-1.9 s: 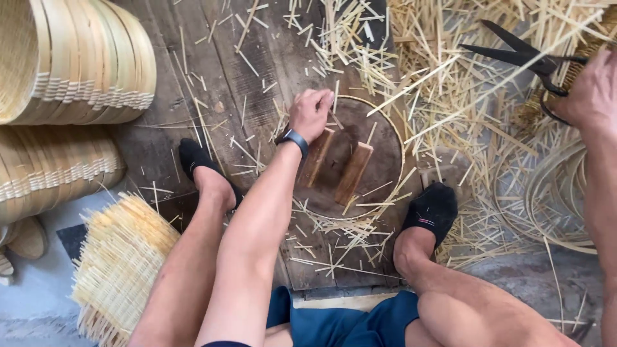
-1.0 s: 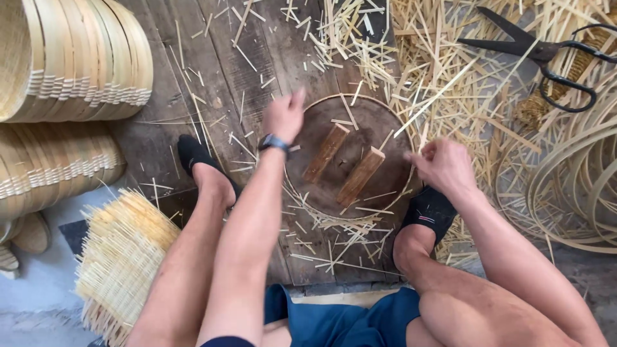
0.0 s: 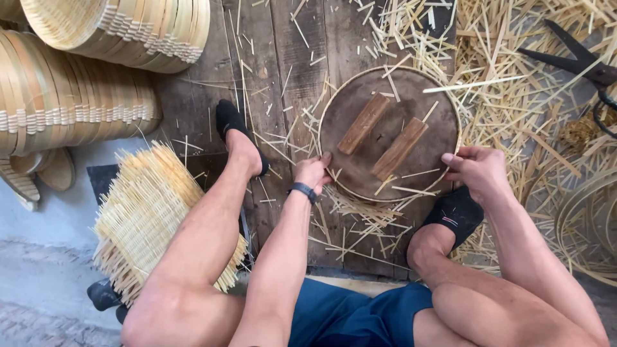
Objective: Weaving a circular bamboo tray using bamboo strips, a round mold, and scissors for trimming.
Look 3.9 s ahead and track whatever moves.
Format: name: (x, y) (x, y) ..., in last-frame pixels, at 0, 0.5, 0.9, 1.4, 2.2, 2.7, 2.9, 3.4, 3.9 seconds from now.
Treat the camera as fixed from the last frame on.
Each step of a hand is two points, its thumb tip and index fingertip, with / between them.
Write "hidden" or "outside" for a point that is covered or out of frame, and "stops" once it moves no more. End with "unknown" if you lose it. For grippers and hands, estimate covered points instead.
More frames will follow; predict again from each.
round dark wooden mold: (389, 134) (391, 122) (384, 112) (431, 91) (460, 152) (429, 107) (420, 105) (399, 100) (379, 96)
round woven bamboo tray: (389, 134) (391, 122) (385, 112) (436, 63) (340, 66) (349, 90) (376, 99) (382, 92) outside
left hand: (329, 153)/(331, 157) (360, 179)/(360, 176) (347, 163)/(343, 155) (396, 107)/(376, 52) (274, 44)/(289, 47) (269, 49)/(288, 62) (305, 49)/(321, 63) (410, 170)/(421, 146) (223, 73)/(228, 57)
right hand: (446, 155)/(453, 154) (435, 164)/(432, 160) (446, 139)/(471, 126) (417, 99)/(407, 92) (485, 168)/(464, 146) (458, 143)/(438, 139) (447, 170)/(444, 167) (433, 173)/(437, 177) (436, 170)/(442, 177)

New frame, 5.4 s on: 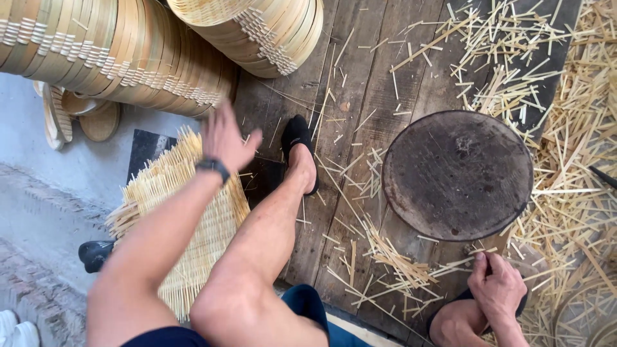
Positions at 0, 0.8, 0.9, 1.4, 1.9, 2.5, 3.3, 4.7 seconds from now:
woven bamboo mat: (188, 231) (179, 223) (183, 217) (206, 212) (356, 192) (464, 177) (462, 170) (473, 193)
left hand: (258, 133)/(223, 97) (233, 215)/(204, 207) (235, 213)/(208, 205) (178, 248)/(168, 202) unknown
right hand: (480, 254)/(484, 267) (472, 258)/(475, 263) (472, 259)/(476, 265) (483, 254)/(486, 257) (508, 243)/(500, 245) (531, 209)/(532, 202) (538, 204)/(545, 200) outside

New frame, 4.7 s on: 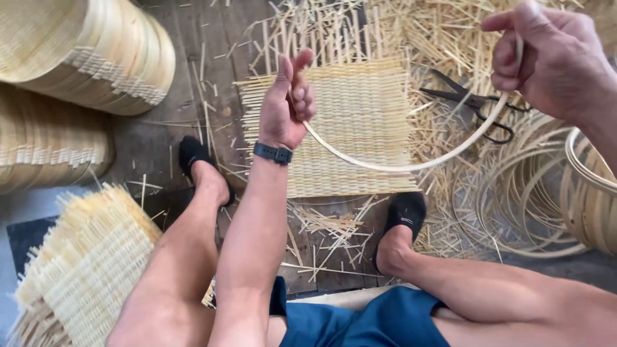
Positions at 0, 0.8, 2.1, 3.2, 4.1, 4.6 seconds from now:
thin bamboo hoop: (405, 96) (342, 71) (328, 118) (329, 130) (330, 130) (342, 122)
left hand: (276, 59)/(309, 52) (248, 101)/(269, 122) (260, 120)/(256, 118) (272, 144)/(266, 134) (271, 147)/(265, 141) (314, 70)/(307, 79)
right hand: (524, 6)/(492, 34) (463, 38)/(425, 67) (392, 112)/(392, 103) (386, 122)/(390, 120) (385, 125)/(389, 121) (317, 184)/(312, 150)

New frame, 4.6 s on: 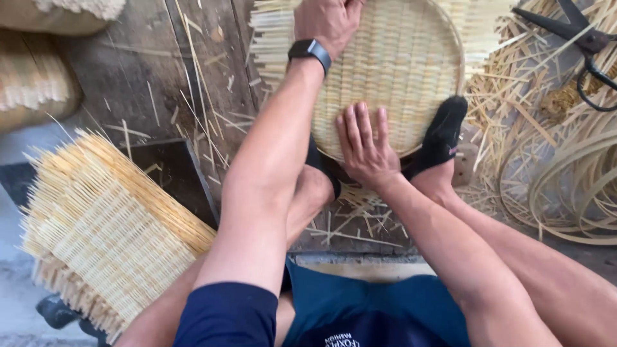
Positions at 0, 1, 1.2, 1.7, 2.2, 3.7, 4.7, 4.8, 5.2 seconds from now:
large black scissors: (590, 40) (590, 40) (590, 40) (590, 40) (590, 40) (590, 40) (546, 53) (542, 57) (526, 76)
woven bamboo mat: (386, 77) (366, 72) (367, 79) (369, 78) (354, 88) (384, 43) (363, 96) (363, 98) (367, 87)
thin bamboo hoop: (386, 77) (362, 86) (364, 86) (364, 88) (357, 93) (370, 47) hidden hidden hidden
left hand: outside/(346, 3) outside/(344, 22) outside/(345, 27) (362, 1)/(349, 22) (287, 42)/(288, 68) (242, 59)/(258, 50) (389, 107)/(325, 58) (386, 106)/(322, 59) (389, 106)/(345, 43)
right hand: (342, 153)/(343, 114) outside/(415, 2) (420, 1)/(412, 48) outside (293, 29)/(342, 35) (488, 56)/(472, 67) (535, 99)/(589, 64) (536, 100)/(587, 64) (501, 121)/(521, 121)

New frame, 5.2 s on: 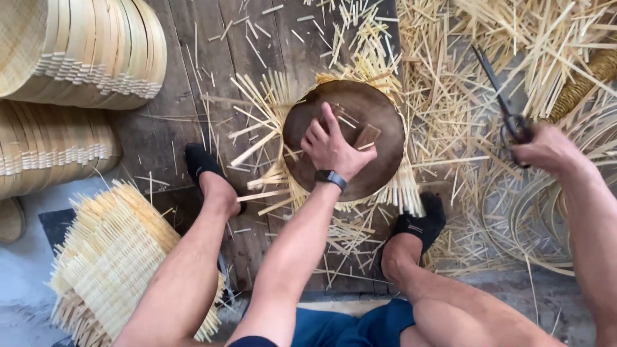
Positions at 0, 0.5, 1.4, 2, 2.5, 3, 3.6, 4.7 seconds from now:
large black scissors: (508, 114) (415, 115) (414, 114) (422, 114) (422, 115) (424, 110) (428, 115) (409, 115)
round dark wooden mold: (343, 141) (349, 146) (356, 152) (350, 154) (348, 153) (348, 150) (349, 152) (350, 155)
woven bamboo mat: (337, 143) (343, 147) (348, 153) (343, 154) (343, 152) (343, 150) (345, 152) (350, 155)
left hand: (372, 152)/(321, 105) (379, 151)/(323, 110) (370, 176)/(347, 110) (352, 189)/(369, 119) (378, 137)/(314, 132) (380, 153)/(329, 116) (372, 180)/(357, 121) (349, 186)/(379, 152)
right hand: (496, 156)/(520, 154) (429, 144)/(458, 121) (423, 127)/(452, 104) (453, 128)/(465, 126) (453, 122)/(463, 126) (444, 131)/(466, 130) (456, 126)/(471, 112) (423, 128)/(440, 96)

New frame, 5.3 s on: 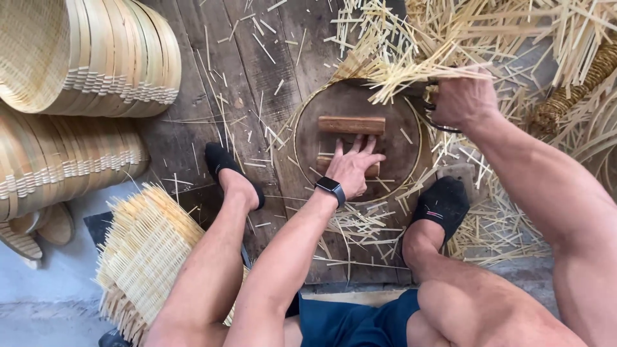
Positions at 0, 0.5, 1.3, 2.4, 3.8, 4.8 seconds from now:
large black scissors: (424, 93) (426, 98) (463, 96) (540, 140) (563, 62) (563, 62)
round dark wooden mold: (358, 141) (359, 142) (362, 148) (365, 150) (373, 159) (366, 156)
woven bamboo mat: (358, 141) (359, 142) (362, 148) (366, 149) (373, 159) (366, 156)
left hand: (358, 179)/(381, 159) (351, 186)/(373, 173) (390, 170)/(356, 122) (394, 183)/(367, 125) (401, 100)/(390, 97) (313, 130)/(307, 127)
right hand: (443, 101)/(455, 87) (434, 103)/(459, 89) (469, 115)/(493, 108) (551, 144)/(582, 144) (433, 144)/(437, 146) (421, 170)/(436, 162)

